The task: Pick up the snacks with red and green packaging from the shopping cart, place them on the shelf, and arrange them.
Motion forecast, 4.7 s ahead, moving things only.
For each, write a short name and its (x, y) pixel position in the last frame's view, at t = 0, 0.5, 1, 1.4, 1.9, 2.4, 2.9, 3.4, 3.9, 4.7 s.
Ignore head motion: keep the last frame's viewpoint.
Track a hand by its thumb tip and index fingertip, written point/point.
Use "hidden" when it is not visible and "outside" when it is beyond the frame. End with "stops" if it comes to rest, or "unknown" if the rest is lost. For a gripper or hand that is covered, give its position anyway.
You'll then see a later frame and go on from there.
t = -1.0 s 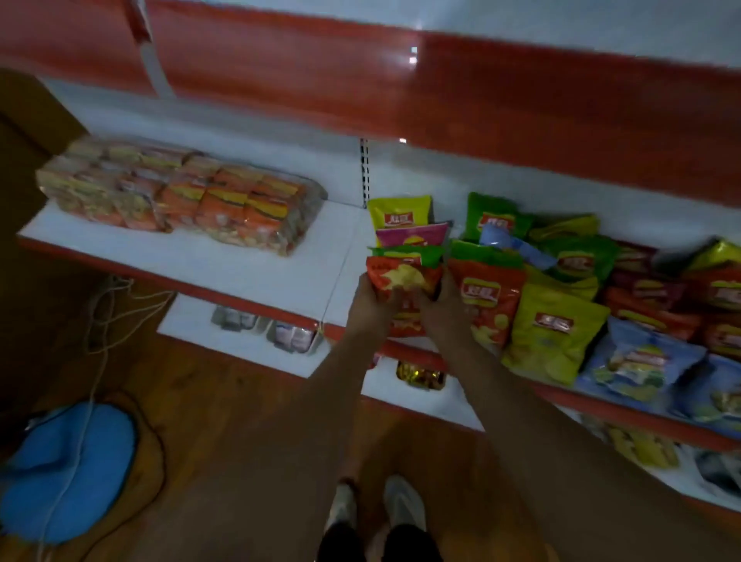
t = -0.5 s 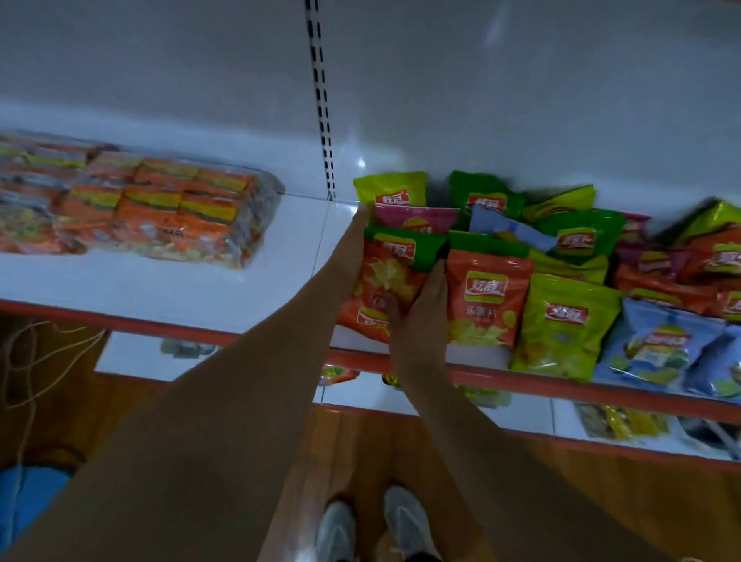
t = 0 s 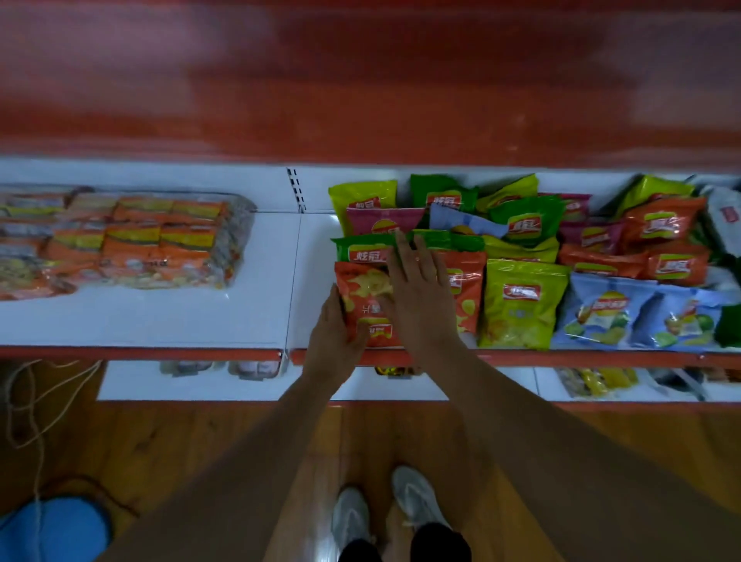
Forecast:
light blue Lay's chip bag: (602, 311) (602, 311) (602, 311) (602, 311) (602, 311) (616, 312) (600, 296) (597, 295) (595, 289) (596, 286)
left hand: (375, 309)/(346, 282) (401, 347)/(372, 288) (433, 348)/(427, 291) (453, 329)/(439, 287) (521, 326)/(529, 280) (594, 337)/(618, 288) (584, 322)/(600, 270) (582, 320)/(599, 269) (586, 322)/(617, 271) (639, 346)/(646, 296)
right hand: (382, 291)/(397, 248) (456, 328)/(482, 267) (464, 282)/(463, 249) (464, 231)/(455, 217) (533, 213)/(526, 197) (588, 227)/(584, 218) (593, 195)/(583, 189) (586, 196)/(580, 197) (644, 214)/(633, 224) (703, 271)/(709, 263)

